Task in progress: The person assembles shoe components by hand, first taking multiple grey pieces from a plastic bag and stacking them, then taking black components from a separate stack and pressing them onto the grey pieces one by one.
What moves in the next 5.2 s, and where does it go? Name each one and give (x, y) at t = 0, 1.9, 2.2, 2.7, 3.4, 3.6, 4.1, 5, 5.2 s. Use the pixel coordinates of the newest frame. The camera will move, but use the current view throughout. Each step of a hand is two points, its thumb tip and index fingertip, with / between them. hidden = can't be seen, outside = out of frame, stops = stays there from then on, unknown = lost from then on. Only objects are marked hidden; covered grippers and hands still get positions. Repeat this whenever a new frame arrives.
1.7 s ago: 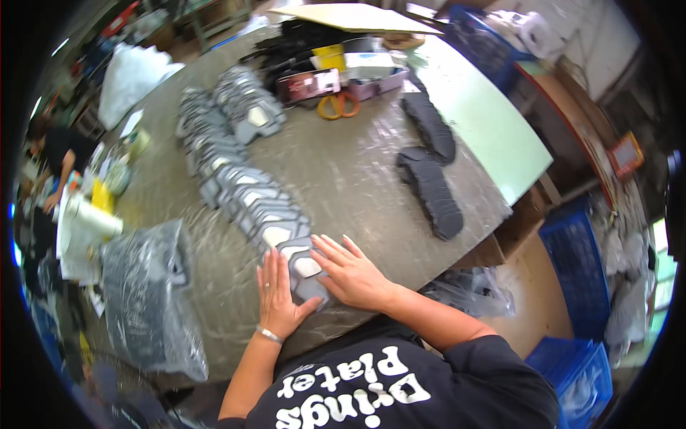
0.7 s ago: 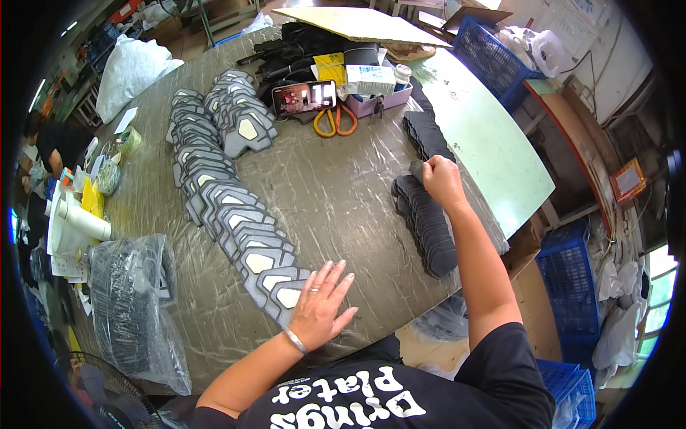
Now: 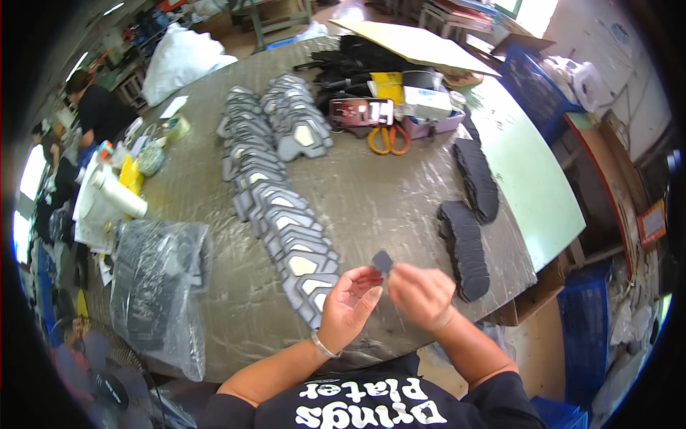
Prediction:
black pentagonal patch: (382, 262) (365, 307) (376, 298) (365, 323) (349, 325) (350, 326) (353, 326) (347, 323) (347, 325)
grey shoe panel: (314, 308) (336, 324) (348, 326) (349, 338) stops
left hand: (382, 293)/(375, 271) (334, 333)/(317, 305) (340, 321)/(326, 311) (331, 341)/(325, 326) (333, 342)/(329, 328) (333, 344)/(333, 331) (333, 345)/(339, 330) (339, 358)/(343, 335) (337, 360)/(341, 339)
right hand: (395, 282)/(398, 274) (386, 305)/(388, 312) (393, 299)/(393, 306) (382, 319)/(387, 325) (364, 320)/(372, 327) (363, 322)/(373, 328) (360, 323)/(373, 328) (366, 352)/(354, 334) (364, 354)/(353, 334)

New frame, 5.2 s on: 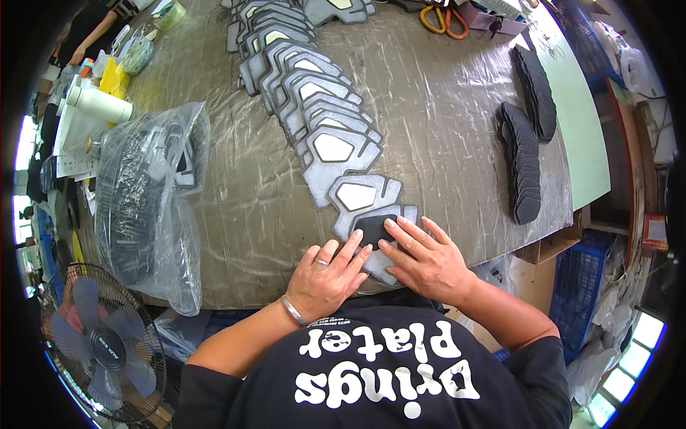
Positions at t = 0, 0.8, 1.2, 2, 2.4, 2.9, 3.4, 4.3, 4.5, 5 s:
black pentagonal patch: (374, 231) (349, 238) (231, 221) stops
black pentagonal patch: hidden hidden hidden (515, 209) (534, 215) (574, 211) (404, 183) (373, 179) (400, 210) (400, 243)
black pentagonal patch: hidden hidden hidden hidden hidden hidden (449, 168) (557, 239) (517, 229) (512, 236)
grey shoe panel: (377, 250) (353, 252) (240, 235) stops
left hand: (359, 275)/(368, 248) (335, 250)/(323, 218) (223, 232)/(207, 211) (451, 239)/(470, 214) (499, 207)/(511, 195) (506, 208)/(519, 187) (385, 181)/(386, 181) (353, 167)/(356, 168) (377, 197)/(377, 195) (378, 242)/(381, 232)
right hand: (393, 270)/(383, 244) (376, 243)/(383, 220) (509, 188)/(522, 184) (510, 211)/(515, 210) (545, 223)/(542, 221) (575, 230)/(574, 230) (430, 221)/(446, 195) (560, 255)/(564, 252) (509, 249)/(516, 245) (425, 251)/(430, 239)

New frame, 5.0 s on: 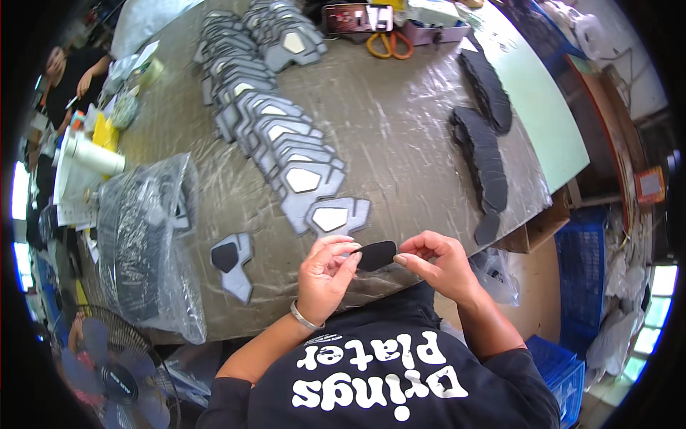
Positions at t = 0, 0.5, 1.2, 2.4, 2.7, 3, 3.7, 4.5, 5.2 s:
black pentagonal patch: (376, 255) (377, 224) (352, 242) (359, 240) (356, 239) (353, 238) (328, 247) (215, 255) (215, 255)
black pentagonal patch: (487, 228) (487, 228) (487, 228) (487, 228) (487, 228) (487, 228) (487, 228) (487, 228) (460, 228)
grey shoe panel: (336, 220) (353, 252) (359, 258) (363, 257) (359, 259) (358, 258) (332, 260) (223, 268) (223, 268)
grey shoe panel: (303, 189) (303, 189) (303, 189) (303, 189) (303, 189) (303, 189) (303, 189) (340, 246) (350, 252)
left hand: (355, 258)/(356, 248) (350, 292)/(341, 263) (355, 285)/(336, 254) (355, 278)/(349, 238) (356, 282)/(346, 237) (352, 288)/(345, 249) (329, 269)/(311, 240) (337, 270)/(331, 235) (354, 272)/(332, 233)
right hand: (401, 259)/(405, 247) (403, 224)/(402, 231) (377, 238)/(382, 246) (374, 251)/(379, 238) (373, 281)/(362, 243) (372, 280)/(361, 251) (344, 250)/(347, 224) (411, 233)/(416, 205) (473, 225)/(473, 234)

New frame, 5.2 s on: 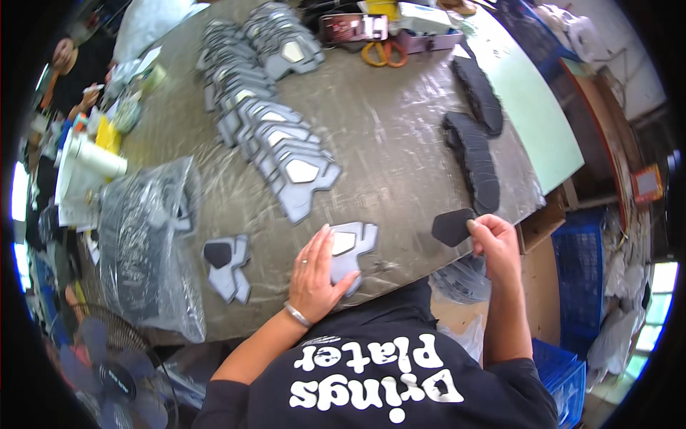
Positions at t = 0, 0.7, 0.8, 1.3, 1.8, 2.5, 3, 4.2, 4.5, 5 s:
black pentagonal patch: (452, 227) (344, 243) (345, 244) (345, 246) (348, 247) (337, 245) (340, 243) (239, 260) (216, 262) (216, 262)
grey shoe panel: (346, 252) (342, 259) (342, 259) (346, 260) (349, 262) (341, 264) (343, 259) hidden hidden (223, 275)
grey shoe panel: (302, 181) (302, 181) (302, 181) (302, 181) (302, 181) (302, 181) (302, 181) (303, 208) (333, 233) (358, 269)
row of overlapping grey shoe panels: (257, 113) (257, 113) (257, 113) (257, 113) (257, 113) (257, 113) (257, 113) (227, 100) (242, 109) (258, 127)
left hand: (350, 273)/(328, 235) (342, 285)/(328, 254) (343, 285)/(330, 253) (343, 286)/(332, 249) (344, 280)/(339, 243) (340, 289)/(329, 251) (337, 287)/(327, 251) (268, 128)/(253, 100) (284, 150)/(265, 126) (298, 188)/(277, 157)
right hand: (465, 224)/(465, 233) (363, 241)/(364, 254) (363, 241)/(364, 255) (360, 244)/(364, 256) (361, 252)/(371, 245) (359, 289)/(345, 256) (357, 267)/(350, 243) (276, 192)/(276, 144) (297, 220)/(288, 170) (321, 270)/(311, 223)

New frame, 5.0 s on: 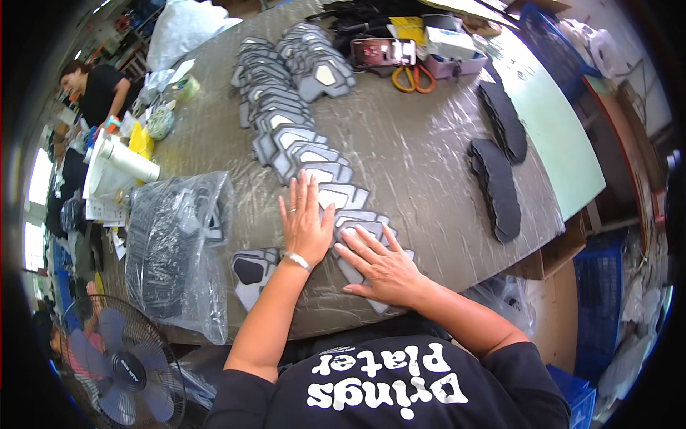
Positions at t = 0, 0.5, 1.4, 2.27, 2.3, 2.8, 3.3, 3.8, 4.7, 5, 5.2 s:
black pentagonal patch: hidden hidden (549, 207) (393, 286) (395, 283) (385, 274) (385, 273) (388, 274) (380, 271) (384, 266) (400, 265)
grey shoe panel: (383, 290) (377, 280) (375, 267) (387, 273) (387, 272) (390, 292) (390, 291) (391, 292) (384, 288) (391, 277) (405, 275)
left hand: (330, 209)/(312, 178) (369, 275)/(367, 242) (476, 263)/(487, 239) (376, 297)/(373, 290) (375, 298)/(371, 289) (373, 309)/(371, 290) (371, 307)/(372, 281) (370, 303)/(376, 277) (366, 307)/(366, 276) (369, 299)/(371, 271) (388, 294)/(384, 265)
right hand: (347, 288)/(341, 243) (478, 240)/(487, 228) (560, 216)/(555, 213) (411, 288)/(418, 292) (412, 285)/(418, 290) (403, 271)/(410, 278) (403, 273)/(410, 278) (401, 272)/(413, 275) (390, 316)/(388, 274) (411, 276)/(413, 245) (423, 264)/(429, 248)

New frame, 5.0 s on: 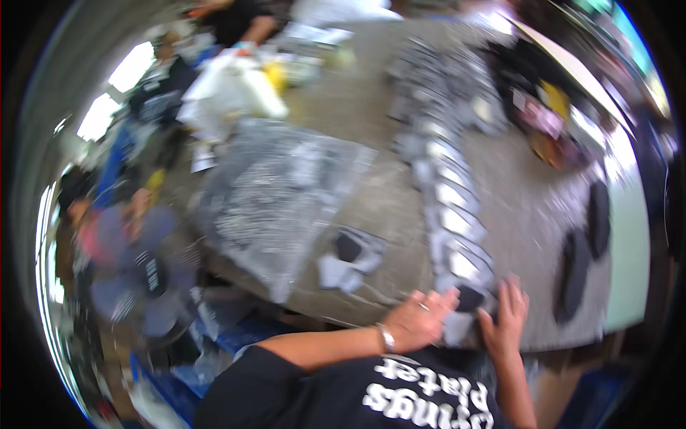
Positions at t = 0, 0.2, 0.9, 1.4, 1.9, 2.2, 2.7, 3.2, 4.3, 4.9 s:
black pentagonal patch: (467, 299) (479, 304) (360, 252) (351, 249) stops
black pentagonal patch: hidden hidden hidden hidden hidden hidden (568, 299) (516, 296) (458, 306) (462, 306)
grey shoe panel: (463, 312) (475, 316) (366, 258) (351, 262) stops
grey shoe panel: (464, 268) (464, 268) (458, 276) (450, 309) (450, 312) (449, 307) (464, 306) (479, 305) (456, 318) (457, 320)
grey shoe panel: hidden hidden (455, 248) (451, 274) (451, 274) (453, 267) stops
left hand: (436, 323)/(452, 299) (452, 326)/(465, 299) (365, 266)/(359, 234) (430, 284)/(444, 257) (433, 279)/(448, 254) (427, 287)/(444, 267) (454, 319)/(474, 302) (477, 321)/(479, 301) (433, 327)/(443, 311) (431, 327)/(451, 307)
right hand: (477, 319)/(493, 292) (493, 313)/(505, 301) (470, 287)/(488, 261) (477, 307)/(477, 298) (478, 296)/(483, 288) (550, 296)/(563, 291) (576, 304)/(574, 302) (520, 317)/(525, 315) (472, 311)/(472, 320) (469, 311)/(476, 322)

